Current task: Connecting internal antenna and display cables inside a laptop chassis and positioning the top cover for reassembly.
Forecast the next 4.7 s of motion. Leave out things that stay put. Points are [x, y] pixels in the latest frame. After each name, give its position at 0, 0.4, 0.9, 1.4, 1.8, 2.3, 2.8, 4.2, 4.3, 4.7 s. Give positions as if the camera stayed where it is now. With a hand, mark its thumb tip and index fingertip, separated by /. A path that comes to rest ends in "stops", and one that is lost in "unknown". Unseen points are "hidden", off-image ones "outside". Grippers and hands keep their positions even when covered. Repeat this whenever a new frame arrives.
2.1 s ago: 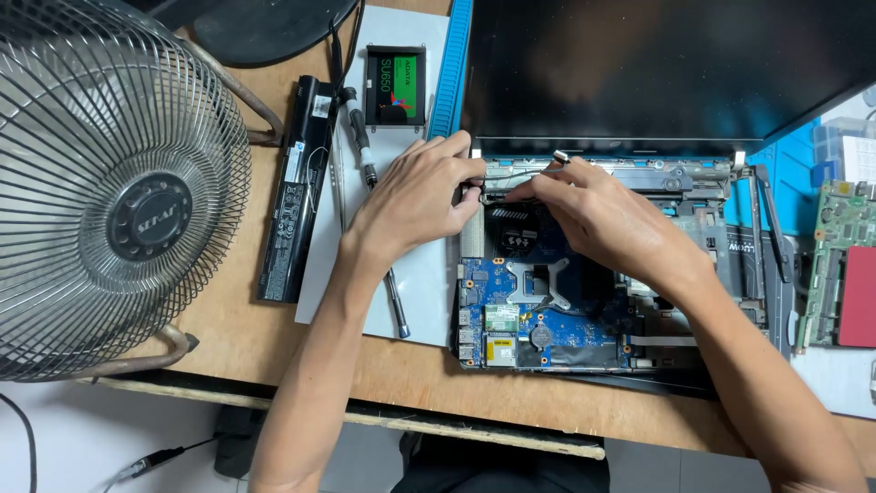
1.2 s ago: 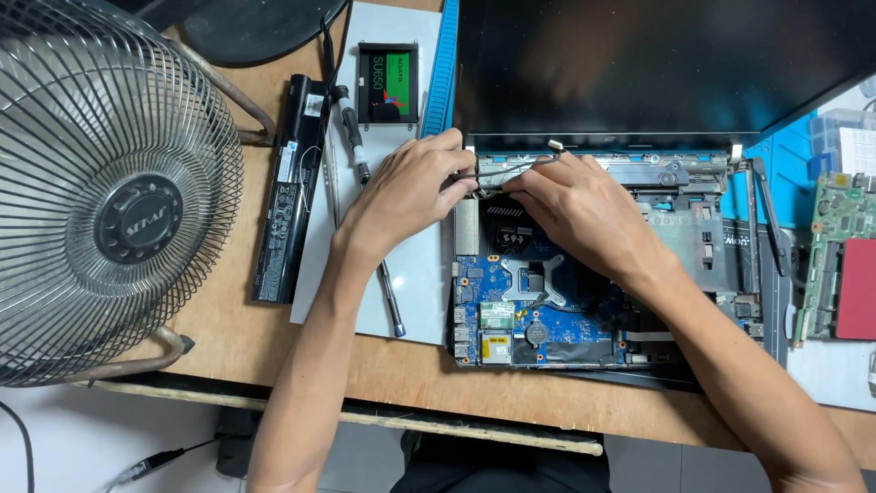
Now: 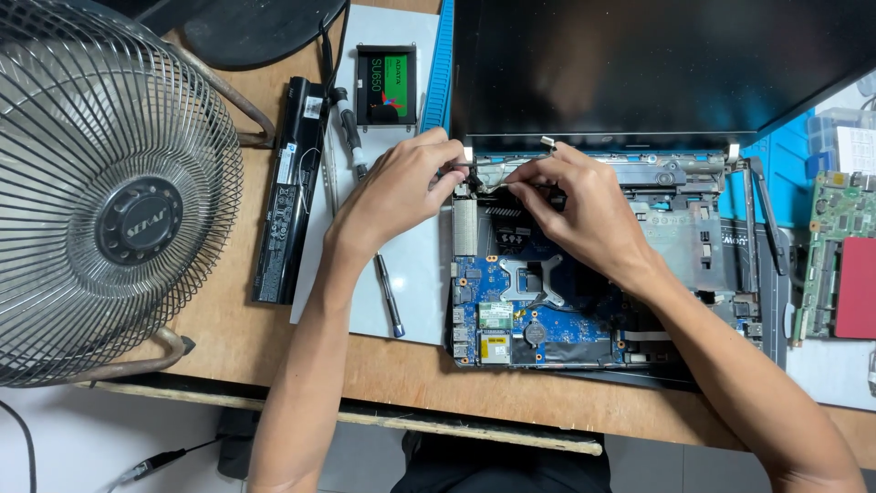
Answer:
thin grey cable with white connector: [509, 167] [511, 162] [509, 146] [515, 160] [522, 158] [522, 159] [527, 155] [509, 176] [503, 187] [500, 187]
left hand: [455, 171]/[455, 181] [457, 167]/[460, 172] [459, 157]/[431, 173] [454, 180]/[454, 193] [466, 178]/[458, 186] [457, 182]/[456, 186] [459, 183]/[460, 179] [492, 240]/[480, 246] [477, 205]/[464, 223] [453, 185]/[459, 193]
right hand: [516, 188]/[510, 182] [525, 180]/[519, 172] [529, 179]/[521, 170] [531, 174]/[527, 165] [533, 170]/[529, 162] [533, 171]/[529, 163] [534, 172]/[529, 166] [522, 191]/[517, 186] [517, 198]/[509, 194] [526, 193]/[513, 196]

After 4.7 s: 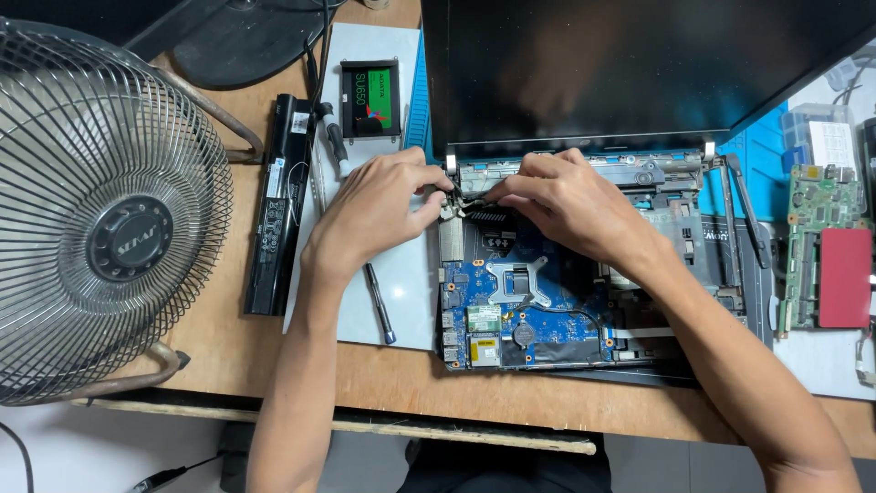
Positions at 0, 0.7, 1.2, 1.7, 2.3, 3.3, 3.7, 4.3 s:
black display cable: [453, 194] [451, 195] [450, 184] [455, 190] [459, 200] [465, 200] [472, 204] [485, 204]
left hand: [435, 193]/[442, 200] [441, 194]/[452, 205] [425, 171]/[431, 187] [432, 192]/[445, 210] [456, 195]/[447, 209] [459, 195]/[461, 192] [456, 193]/[465, 204] [462, 205]/[477, 215]
right hand: [507, 198]/[495, 201] [505, 200]/[497, 195] [501, 210]/[496, 204] [504, 208]/[497, 201] [505, 198]/[499, 196] [510, 203]/[499, 208] [511, 197]/[509, 200] [526, 193]/[514, 192]

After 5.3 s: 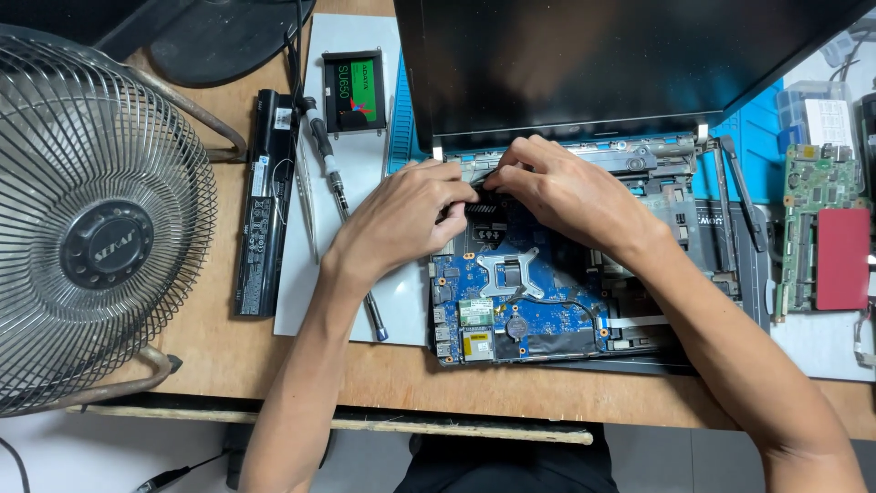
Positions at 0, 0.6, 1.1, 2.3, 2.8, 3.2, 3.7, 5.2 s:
black display cable: [475, 194] [475, 192] [436, 175] [439, 180] stops
left hand: [459, 196]/[462, 221] [460, 195]/[465, 212] [419, 161]/[421, 173] [413, 189]/[440, 205] [401, 193]/[431, 199] [406, 188]/[430, 199] [411, 203]/[441, 196] [422, 179]/[430, 185]
right hand: [510, 186]/[502, 191] [516, 186]/[516, 184] [504, 181]/[503, 163] [498, 171]/[495, 162] [494, 181]/[491, 172] [497, 180]/[493, 171] [494, 183]/[492, 172] [489, 188]/[489, 183]

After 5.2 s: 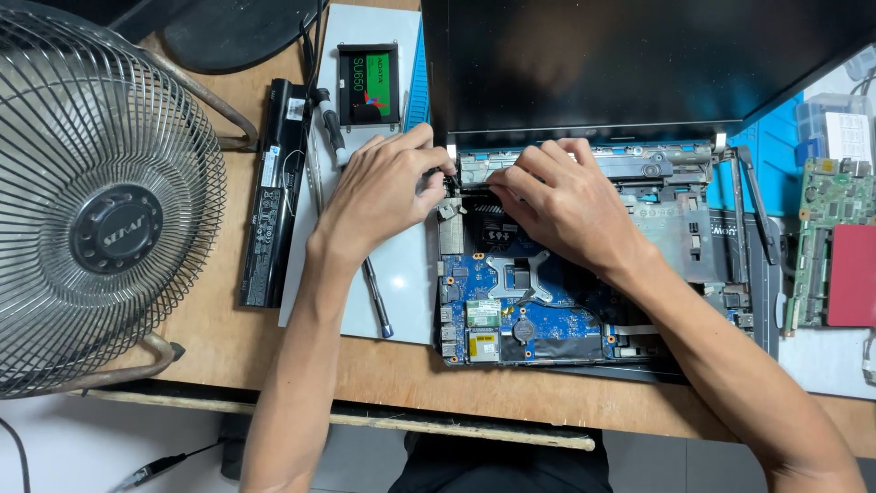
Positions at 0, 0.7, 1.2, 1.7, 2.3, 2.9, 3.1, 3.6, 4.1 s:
thin grey cable with white connector: [479, 185] [471, 187] [486, 160] [487, 161] [484, 161] [487, 157] [488, 166] [485, 169] [489, 141]
left hand: [434, 176]/[442, 182] [438, 173]/[440, 184] [429, 199]/[442, 199] [432, 200]/[449, 193] [431, 203]/[450, 191] [432, 184]/[438, 194] [430, 186]/[436, 199] [438, 179]/[445, 190] [445, 178]/[448, 183]
right hand: [501, 188]/[501, 183] [495, 189]/[490, 188] [518, 166]/[514, 156] [519, 167]/[513, 156] [514, 167]/[510, 156] [520, 162]/[519, 151] [520, 162]/[513, 160] [525, 179]/[511, 178] [514, 181]/[511, 158]

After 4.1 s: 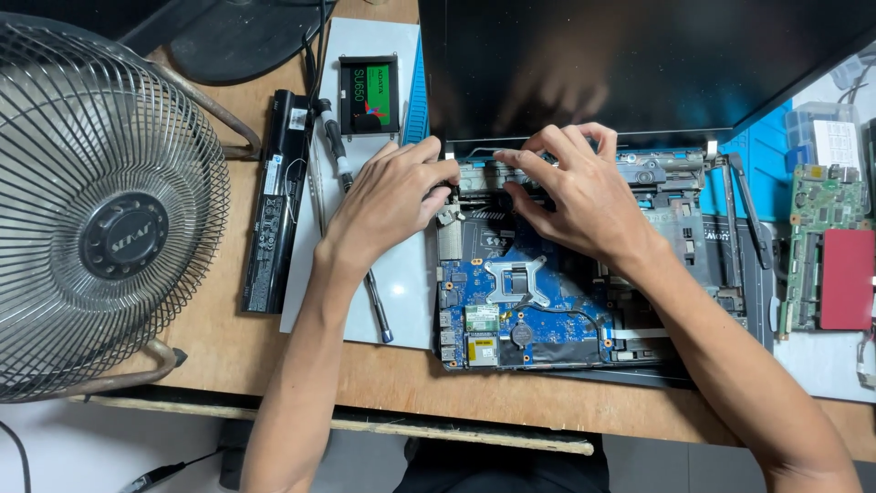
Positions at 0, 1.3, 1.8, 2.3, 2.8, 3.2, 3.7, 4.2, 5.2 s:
metal tweezers: [318, 194] [318, 194] [318, 194] [318, 194] [318, 194] [318, 194] [315, 240] [323, 187] [465, 266]
thin grey cable with white connector: [487, 149] [485, 176] [493, 179] [508, 184] stops
black display cable: [452, 189] [458, 182] [423, 161] [420, 156] [437, 155] [434, 182] [449, 180] stops
left hand: [445, 185]/[448, 190] [453, 194]/[464, 192] [437, 190]/[427, 193] [432, 188]/[423, 196] [446, 194]/[432, 206] [427, 191]/[421, 197] [296, 197]/[304, 197] [312, 218]/[320, 197] [461, 245]/[459, 195]
right hand: [512, 188]/[509, 165] [507, 188]/[488, 170] [519, 176]/[504, 173] [503, 212]/[489, 206] [574, 229]/[564, 226] [642, 219]/[639, 214] [621, 210]/[618, 198] [614, 205]/[607, 201] [481, 296]/[476, 295]

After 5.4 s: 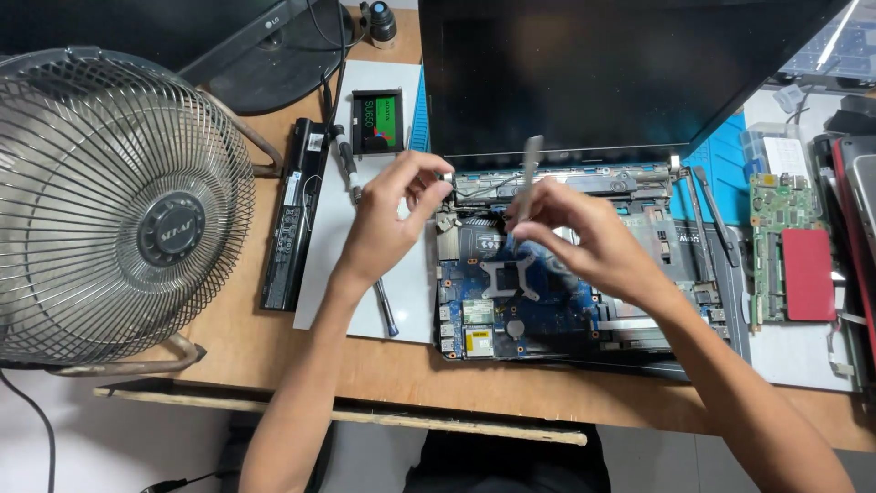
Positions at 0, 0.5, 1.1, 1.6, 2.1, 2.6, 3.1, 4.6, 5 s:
metal tweezers: [526, 189] [599, 149] [498, 182] [484, 185] [478, 196] [486, 197] [479, 197] [555, 218] [550, 219]
black display cable: [445, 185] [455, 209] [425, 181] [422, 180] [428, 195] [428, 205] [426, 208] [418, 205] [405, 195]
left hand: [450, 185]/[453, 168] [468, 205]/[467, 205] [434, 196]/[434, 196] [433, 192]/[434, 190] [441, 198]/[440, 199] [436, 202]/[446, 205] [427, 199]/[444, 200] [432, 201]/[448, 206] [417, 193]/[428, 196]
right hand: [512, 231]/[510, 220] [563, 174]/[566, 150] [477, 197]/[477, 184] [465, 194]/[460, 189] [471, 199]/[467, 202] [478, 202]/[471, 200] [471, 199]/[463, 199] [575, 245]/[574, 224] [573, 249]/[568, 222]

